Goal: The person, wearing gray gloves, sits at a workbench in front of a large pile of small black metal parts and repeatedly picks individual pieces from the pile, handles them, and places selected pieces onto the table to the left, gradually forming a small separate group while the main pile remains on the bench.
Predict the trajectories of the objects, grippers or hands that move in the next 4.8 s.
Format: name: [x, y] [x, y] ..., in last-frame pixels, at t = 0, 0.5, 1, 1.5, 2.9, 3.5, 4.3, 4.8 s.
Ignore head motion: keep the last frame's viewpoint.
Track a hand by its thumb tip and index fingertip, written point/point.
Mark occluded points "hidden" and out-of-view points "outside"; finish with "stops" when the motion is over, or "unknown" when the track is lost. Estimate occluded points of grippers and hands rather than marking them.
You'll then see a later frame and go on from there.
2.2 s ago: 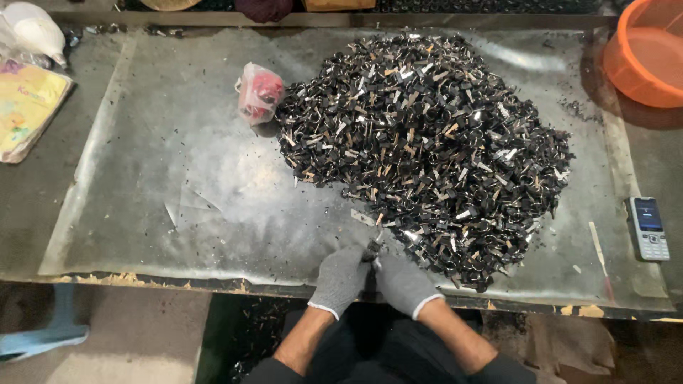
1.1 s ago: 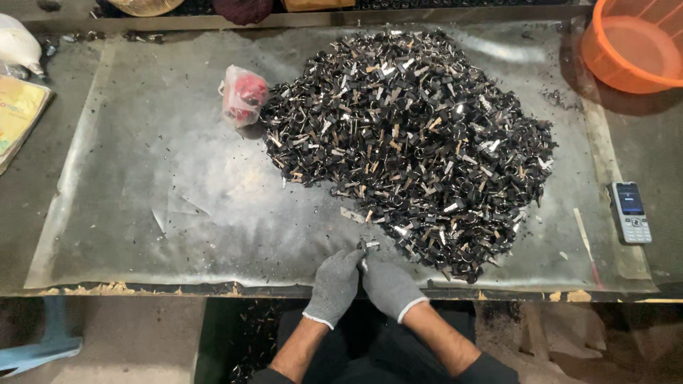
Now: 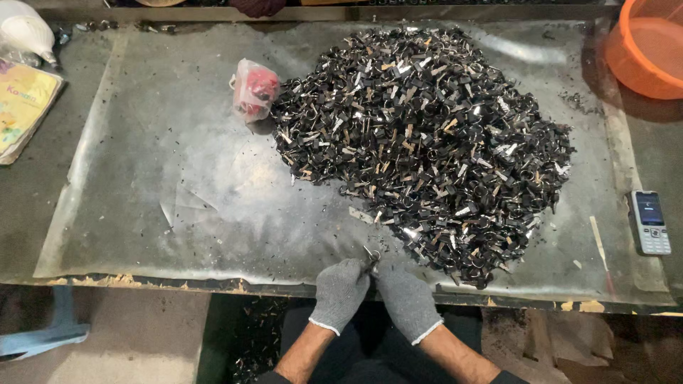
black-headed keys on a ring: [371, 259] [374, 256] [379, 257] hidden [372, 250] [366, 247] [375, 248] [374, 245]
left hand: [363, 273]/[361, 271] [365, 270]/[361, 271] [374, 256]/[376, 249] [392, 240]/[393, 223] [364, 259]/[361, 257] [364, 266]/[361, 262] stops
right hand: [388, 280]/[388, 272] [382, 273]/[388, 262] [372, 290]/[380, 280] [390, 282]/[394, 261] [392, 263]/[388, 249] [383, 274]/[380, 246] [382, 270]/[383, 265] [381, 259]/[388, 249]

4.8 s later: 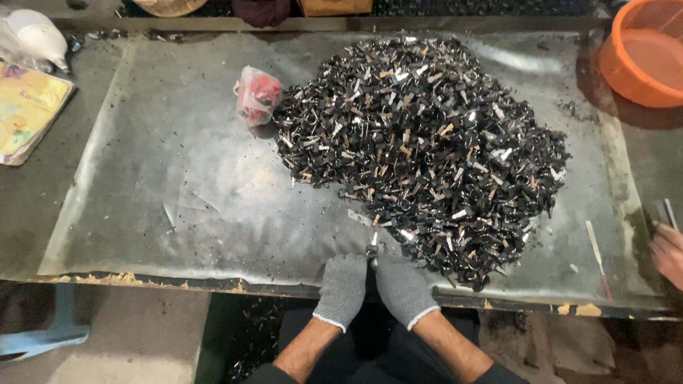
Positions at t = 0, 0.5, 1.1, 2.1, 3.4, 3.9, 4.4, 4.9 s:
small metal hand tool: [375, 261] [370, 272] [370, 271] [377, 267] [398, 281] [414, 290] [409, 276] [393, 266]
black-headed keys on a ring: [372, 249] [367, 257] [368, 254] [373, 259] [202, 192] stops
left hand: [359, 270]/[359, 266] [358, 272]/[360, 266] [361, 276]/[361, 270] [364, 277]/[362, 277] [333, 256]/[327, 253] [344, 268]/[340, 255] [323, 130]/[303, 123] [454, 148]/[435, 129]
right hand: [379, 262]/[386, 253] [377, 277]/[377, 255] [379, 273]/[377, 243] [379, 278]/[383, 276] [392, 291]/[394, 265] [397, 286]/[411, 264] [391, 265]/[403, 244] [379, 265]/[385, 242]

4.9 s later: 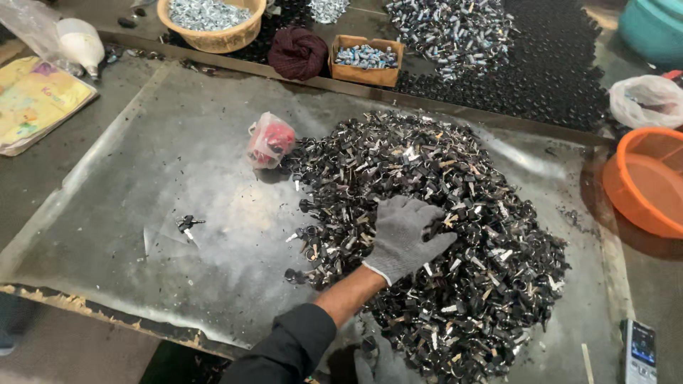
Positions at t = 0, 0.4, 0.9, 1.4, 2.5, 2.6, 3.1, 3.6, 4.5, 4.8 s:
plastic bag with red contents: [271, 141] [267, 140] [257, 142] stops
large pile of black-headed keys: [429, 237] [428, 230] [431, 236] [420, 239] [418, 234] [418, 234] [420, 231] stops
small metal hand tool: [369, 347] [367, 345] [364, 343] outside [466, 380] [453, 366] [389, 235] [381, 373] [349, 376] [359, 356]
black-headed keys on a ring: hidden hidden hidden hidden hidden hidden hidden hidden [336, 367] [349, 348]
left hand: [453, 238]/[437, 213] [325, 113]/[317, 117] [356, 190]/[347, 185] [319, 204]/[296, 183] [346, 278]/[315, 238] [367, 285]/[337, 240] [368, 274]/[352, 238] [339, 370]/[339, 340] [329, 366]/[340, 356] [336, 368]/[344, 353]
right hand: [355, 342]/[365, 317] [364, 325]/[369, 302] [360, 326]/[365, 304] [450, 360]/[465, 346] [444, 363]/[461, 346] [429, 351]/[448, 339] [380, 237]/[380, 220] [375, 382]/[381, 376] outside/[344, 349] [359, 364]/[362, 345]

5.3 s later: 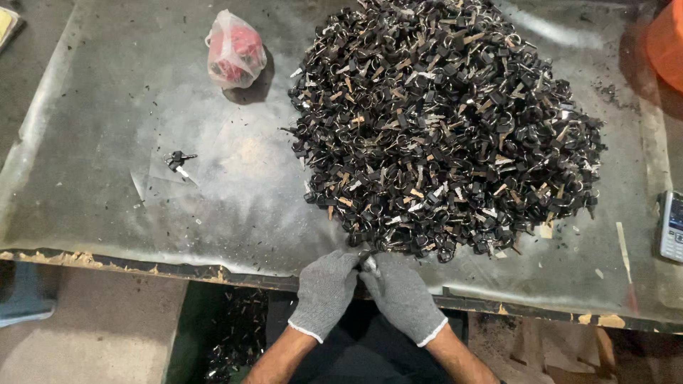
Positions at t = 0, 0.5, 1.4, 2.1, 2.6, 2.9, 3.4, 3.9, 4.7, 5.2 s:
small metal hand tool: [370, 265] [369, 268] [368, 280] [369, 274] [375, 274] [378, 273] [368, 271] [368, 266] [363, 269] [379, 254]
left hand: [353, 272]/[359, 262] [354, 269]/[359, 256] [348, 279]/[342, 275] [354, 280]/[352, 273] [370, 261]/[369, 247] [350, 268]/[350, 249] [352, 274]/[352, 262] [351, 273]/[352, 261] [346, 274]/[352, 254] [350, 271]/[346, 249]
right hand: [365, 279]/[372, 268] [377, 281]/[383, 276] [376, 288]/[378, 271] [371, 287]/[377, 276] [362, 300]/[366, 287] [379, 285]/[388, 276] [367, 284]/[373, 264] [372, 273]/[376, 267] [375, 280]/[374, 272] [373, 264]/[378, 256]

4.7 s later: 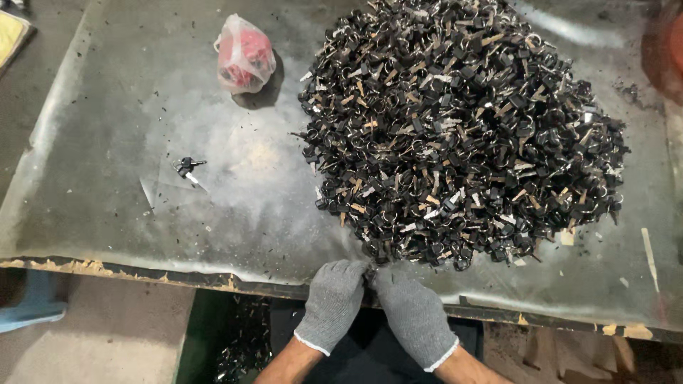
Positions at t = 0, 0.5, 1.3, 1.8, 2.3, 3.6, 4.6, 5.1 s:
small metal hand tool: [375, 276] [392, 262] [369, 282] [385, 273] [400, 280] [376, 274] [380, 280] [376, 272]
black-headed keys on a ring: [369, 273] [370, 266] [370, 267] [317, 236] [165, 181] stops
black-headed keys on a ring: hidden hidden hidden hidden [368, 281] [369, 260] [373, 267] [369, 267]
left hand: [357, 282]/[364, 261] [362, 279]/[358, 257] [356, 284]/[367, 267] [331, 263]/[330, 244] [354, 273]/[364, 263] [357, 281]/[360, 270] [357, 283]/[351, 278] [362, 283]/[354, 284]
right hand: [388, 288]/[387, 280] [385, 272]/[391, 264] [376, 292]/[382, 287] [383, 285]/[389, 270] [386, 289]/[397, 269] [380, 284]/[384, 253] [384, 297]/[388, 278] [383, 285]/[384, 257]

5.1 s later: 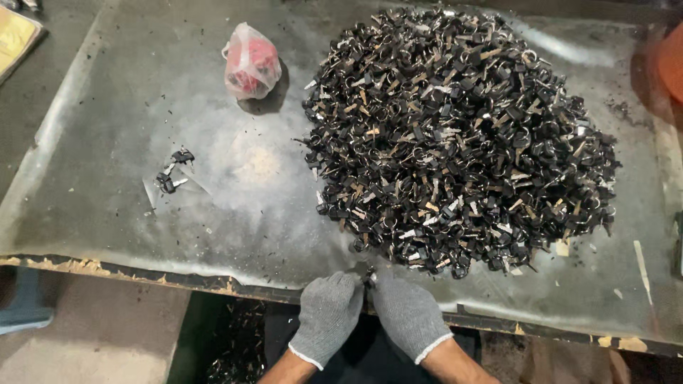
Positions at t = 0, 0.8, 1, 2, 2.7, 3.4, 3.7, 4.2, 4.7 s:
small metal hand tool: [374, 278] [380, 288] [372, 276] [367, 273] [363, 281] [372, 277] [364, 285] [367, 272] [366, 300]
black-headed keys on a ring: [367, 273] [365, 272] [366, 268] [366, 263] [365, 266] [365, 267] [368, 271] [359, 261] [142, 188]
left hand: [360, 289]/[352, 290] [356, 282]/[351, 258] [355, 281]/[356, 270] [351, 284]/[356, 271] [350, 292]/[358, 269] [350, 282]/[350, 268] [350, 292]/[360, 273] [343, 275]/[343, 264] [374, 272]/[376, 255]
right hand: [380, 292]/[382, 264] [382, 301]/[391, 275] [371, 289]/[378, 273] [375, 285]/[383, 280] [372, 297]/[376, 286] [388, 293]/[387, 276] [371, 298]/[379, 293] [368, 284]/[370, 257] [370, 306]/[378, 295]

